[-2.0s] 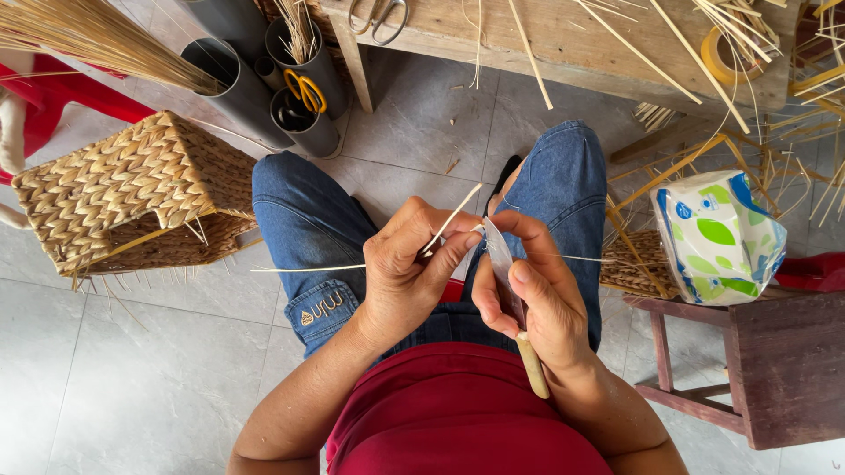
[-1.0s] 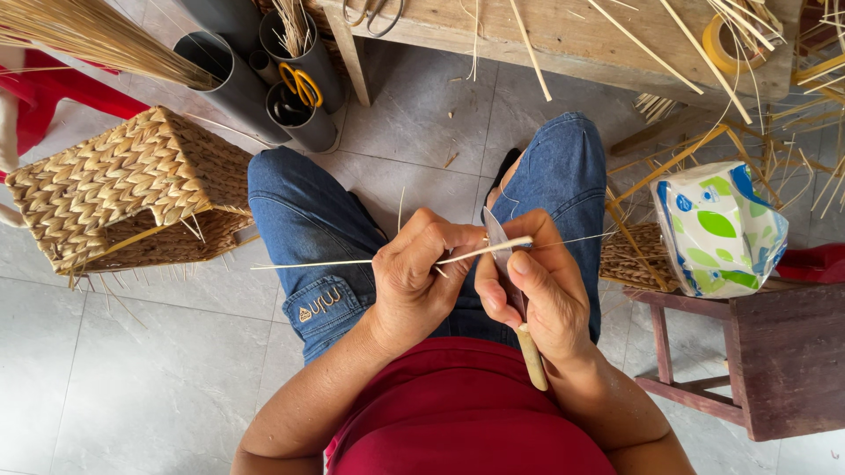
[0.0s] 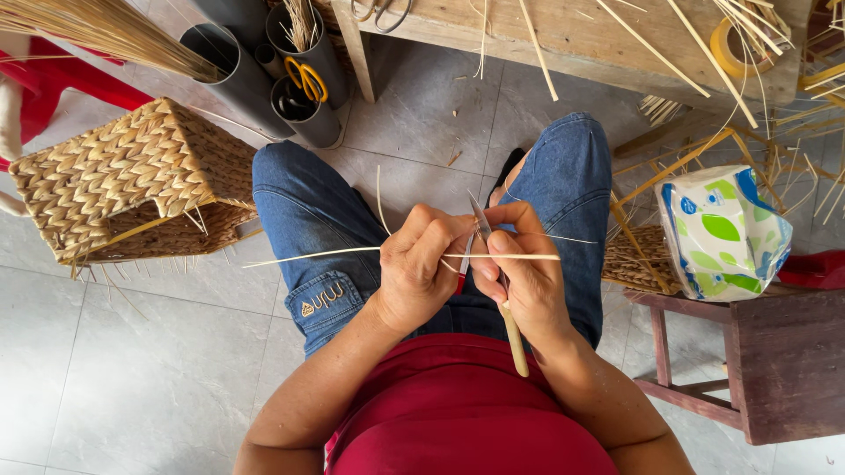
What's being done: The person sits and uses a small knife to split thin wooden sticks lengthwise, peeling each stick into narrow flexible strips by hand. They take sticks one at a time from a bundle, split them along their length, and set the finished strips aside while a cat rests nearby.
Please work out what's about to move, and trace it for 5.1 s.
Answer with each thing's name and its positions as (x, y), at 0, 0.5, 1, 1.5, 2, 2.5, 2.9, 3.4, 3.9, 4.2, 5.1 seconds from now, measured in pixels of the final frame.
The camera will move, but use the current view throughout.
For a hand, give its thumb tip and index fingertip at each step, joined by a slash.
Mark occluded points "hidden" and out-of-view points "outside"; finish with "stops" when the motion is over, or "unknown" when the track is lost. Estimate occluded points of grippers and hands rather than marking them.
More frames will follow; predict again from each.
small knife with wooden handle: (499, 284) (493, 279) (480, 266) (497, 306) (468, 286) (498, 246) (504, 232) (513, 209) (489, 202) (517, 186) (504, 190)
bunch of thin split wooden strips: (429, 253) (420, 240) (303, 227) (329, 205) (365, 223) (139, 156) (269, 156) (512, 159) (470, 156) (503, 147) (486, 150)
left hand: (468, 230)/(471, 223) (461, 213)/(455, 212) (305, 217)/(286, 218) (351, 179)/(333, 171) (386, 197)/(373, 194) (77, 162)/(66, 175) (202, 143)/(184, 156) (305, 14)/(346, 25) (460, 24)/(478, 3) (473, 203)/(480, 191) (465, 189)/(473, 194)
right hand: (502, 238)/(484, 228) (491, 218)/(472, 213) (459, 207)/(455, 210) (488, 264)/(434, 205) (445, 230)/(423, 188) (478, 188)/(464, 186) (480, 205)/(478, 177) (481, 179)/(466, 174) (459, 173)/(452, 182) (495, 150)/(486, 160) (482, 158)/(473, 162)

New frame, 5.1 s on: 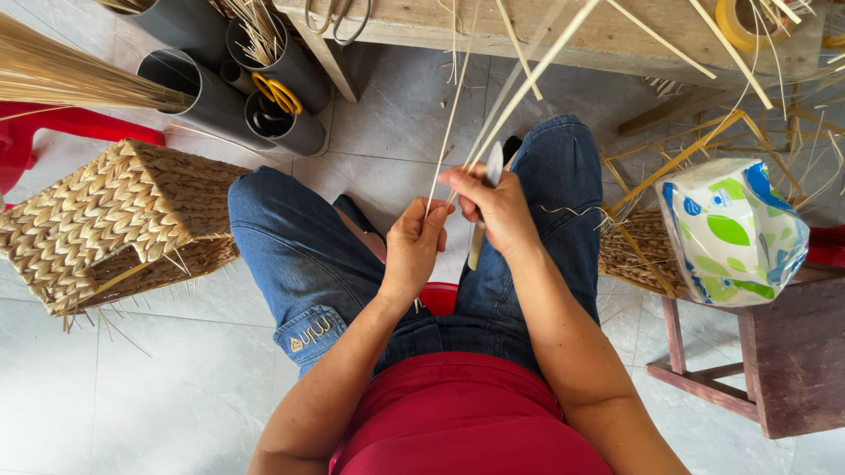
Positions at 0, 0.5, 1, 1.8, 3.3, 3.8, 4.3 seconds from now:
small knife with wooden handle: (485, 206) (571, 157) (508, 270) (499, 269) (549, 234) (500, 280) (523, 263)
bunch of thin split wooden strips: (462, 165) (419, 191) (416, 171) (438, 210) (422, 248) (421, 240) (349, 220)
left hand: (443, 208)/(453, 212) (387, 246)/(401, 242) (385, 229)/(402, 222) (409, 255)/(417, 250) (370, 299)/(380, 297) (382, 287)/(389, 286) (337, 260)/(346, 257)
right hand: (458, 175)/(450, 178) (594, 97)/(567, 88) (492, 217)/(468, 183) (475, 235)/(467, 199) (545, 186)/(549, 163) (479, 243)/(467, 201) (506, 225)/(490, 194)

